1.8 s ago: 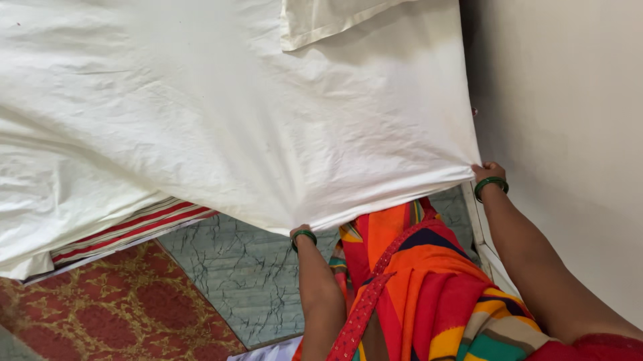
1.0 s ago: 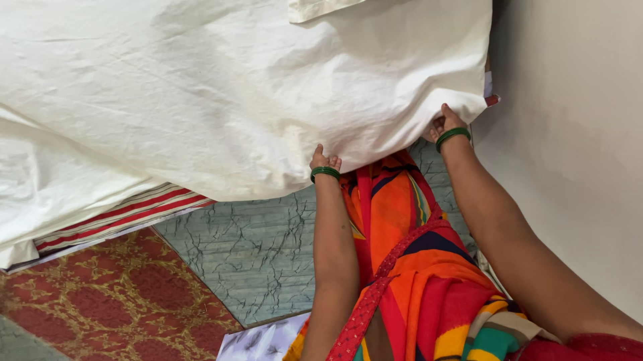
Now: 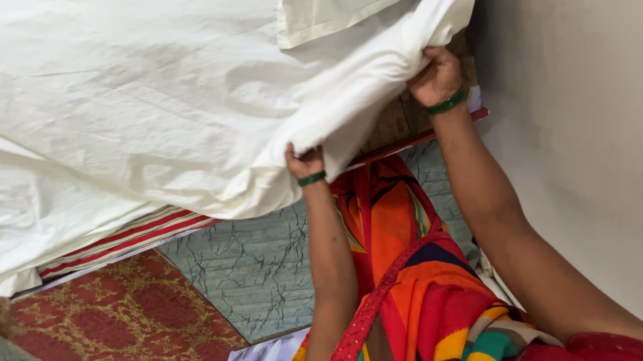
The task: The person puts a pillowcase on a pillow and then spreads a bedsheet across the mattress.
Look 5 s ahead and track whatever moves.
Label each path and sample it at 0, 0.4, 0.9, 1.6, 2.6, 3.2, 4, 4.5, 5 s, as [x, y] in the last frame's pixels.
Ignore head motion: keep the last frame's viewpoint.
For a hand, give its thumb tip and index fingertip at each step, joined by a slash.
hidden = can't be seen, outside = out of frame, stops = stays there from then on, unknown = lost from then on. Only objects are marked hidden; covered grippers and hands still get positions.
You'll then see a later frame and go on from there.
white bedsheet: [221, 105] [248, 96] [240, 109] [230, 114] [216, 109] [193, 98] [197, 127] [211, 131] [216, 127]
red striped mattress: [131, 238] [140, 226] [141, 239] [63, 238] stops
left hand: [289, 144]/[297, 135] [304, 162]/[309, 151] [286, 182]/[287, 175] [242, 192]/[252, 183] [227, 188]/[237, 174] [205, 196]/[217, 182] [191, 234]/[201, 220] [206, 243]/[187, 255] [238, 216]/[238, 206]
right hand: [427, 49]/[412, 31] [474, 115]/[477, 101] [468, 120]/[507, 111] [362, 175]/[366, 150] [357, 185]/[374, 155] [334, 191]/[344, 176] [332, 202]/[349, 161] [331, 193]/[329, 172] [295, 208]/[292, 207]

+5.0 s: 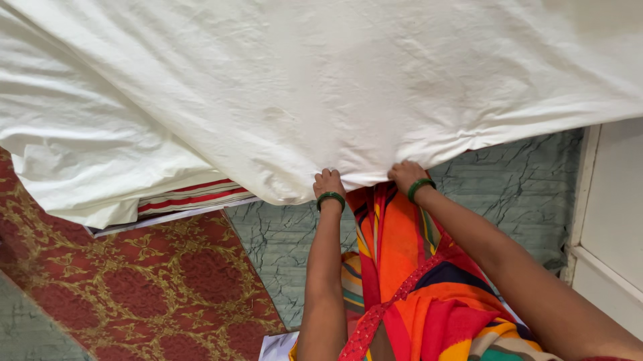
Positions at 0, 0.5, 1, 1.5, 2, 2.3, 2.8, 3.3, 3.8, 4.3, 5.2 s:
white bedsheet: [316, 90] [321, 76] [313, 72] [311, 83] [320, 93] [318, 96] [316, 104] [293, 109] [286, 103] [266, 87] [254, 57]
red striped mattress: [191, 199] [191, 199] [191, 199] [191, 199] [185, 211] [188, 212] [186, 203] [186, 203] [186, 203] [186, 203] hidden
left hand: [338, 186]/[335, 176] [337, 133]/[323, 152] [312, 162]/[330, 186] [311, 162]/[317, 161] [300, 161]/[303, 145] [277, 187]/[287, 174] [287, 165]/[252, 169] [256, 169]/[253, 174] [224, 199]/[222, 196] [186, 222]/[198, 212] [167, 178]/[173, 163]
right hand: [398, 178]/[392, 177] [396, 179]/[395, 176] [400, 182]/[397, 180] [394, 177]/[392, 176] [415, 156]/[410, 149] [419, 155]/[412, 153] [367, 168]/[379, 140] [355, 171]/[368, 132] [353, 175]/[365, 135] [347, 173]/[360, 133] [288, 174]/[296, 143]

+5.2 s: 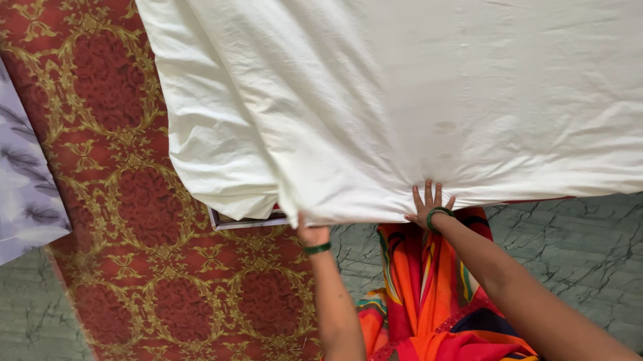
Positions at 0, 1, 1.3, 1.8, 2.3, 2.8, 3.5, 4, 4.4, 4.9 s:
white bedsheet: [392, 105] [390, 116] [391, 112] [382, 114] [372, 108] [362, 108] [369, 108] [373, 113] [364, 108] [371, 121]
left hand: [303, 212]/[300, 197] [331, 208]/[314, 201] [362, 200]/[343, 175] [325, 192]/[306, 210] [334, 180]/[337, 197] [333, 182]/[339, 188] [324, 178]/[330, 170] [332, 183]/[337, 172] [314, 178]/[321, 169] [268, 194]/[266, 193]
right hand: [405, 217]/[415, 186] [403, 226]/[412, 193] [404, 226]/[413, 193] [400, 229]/[410, 198] [420, 215]/[428, 193] [431, 205]/[438, 182] [456, 196]/[435, 192] [409, 223]/[407, 224] [430, 156]/[422, 154] [418, 188]/[412, 184]

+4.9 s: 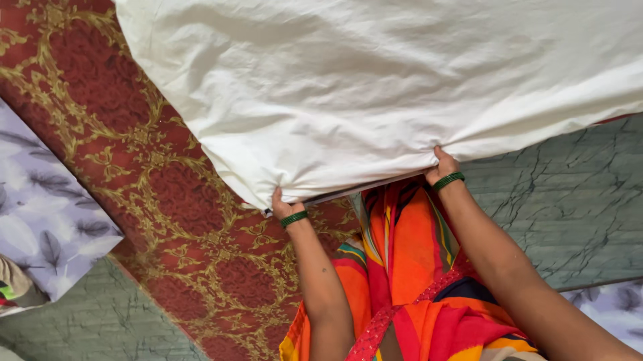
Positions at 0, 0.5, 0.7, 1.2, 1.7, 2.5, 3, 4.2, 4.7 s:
white bedsheet: [367, 80] [369, 87] [373, 90] [368, 91] [384, 82] [367, 87] [365, 84] [377, 51] [373, 59]
left hand: [277, 187]/[275, 185] [249, 190]/[242, 193] [268, 174]/[258, 175] [230, 225]/[225, 237] [279, 181]/[247, 190] [283, 173]/[266, 179] [252, 200]/[248, 204] [306, 156]/[275, 165] [308, 152]/[272, 165]
right hand: [437, 144]/[429, 140] [414, 163]/[414, 172] [360, 165]/[366, 145] [365, 190]/[358, 149] [368, 195]/[363, 156] [385, 172]/[376, 141] [384, 170]/[376, 140] [378, 169]/[370, 137] [371, 169]/[363, 137]

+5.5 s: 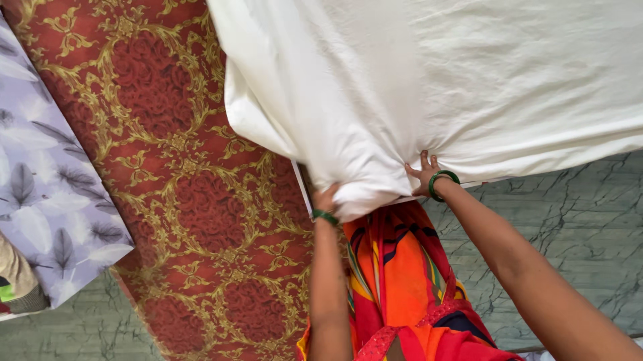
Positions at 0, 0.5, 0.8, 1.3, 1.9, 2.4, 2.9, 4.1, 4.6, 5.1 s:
white bedsheet: [422, 90] [419, 96] [411, 94] [415, 78] [431, 51] [431, 53] [426, 72] [418, 2] outside outside
left hand: [340, 181]/[338, 181] [329, 189]/[312, 177] [326, 192]/[310, 181] [348, 188]/[340, 181] [347, 188]/[339, 184] [352, 183]/[338, 182] [321, 123]/[302, 110] [392, 156]/[393, 132] [410, 137]/[411, 123] [401, 149]/[407, 130]
right hand: [414, 196]/[405, 164] [411, 198]/[403, 165] [410, 199]/[402, 167] [425, 177]/[422, 150] [424, 176]/[423, 149] [420, 175]/[421, 150] [410, 186]/[434, 173] [392, 172]/[413, 187] [361, 168]/[363, 161] [475, 104]/[468, 102]

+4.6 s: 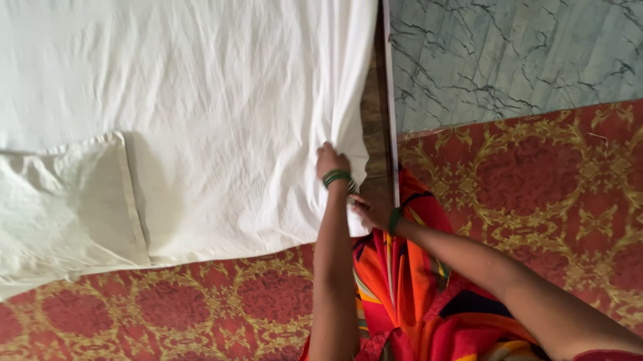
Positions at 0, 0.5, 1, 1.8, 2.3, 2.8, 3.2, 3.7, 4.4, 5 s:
white bedsheet: [211, 115] [190, 116] [224, 113] [225, 112] [227, 107] [232, 105] [289, 119] [329, 124] [350, 113] [360, 123]
left hand: [341, 154]/[330, 147] [348, 168]/[332, 158] [385, 172]/[373, 152] [412, 197]/[404, 171] [371, 199]/[366, 181] [388, 189]/[367, 182] [401, 201]/[376, 193] [421, 200]/[397, 191] [424, 235]/[410, 228] [481, 137]/[461, 137]
right hand: [350, 208]/[352, 195] [346, 62]/[347, 62] [356, 93]/[350, 96] [364, 134]/[371, 107] [375, 157]/[383, 120] [383, 177]/[386, 139] [405, 137]/[390, 120] [439, 113]/[427, 93] [484, 122]/[457, 101] [498, 100]/[477, 100]

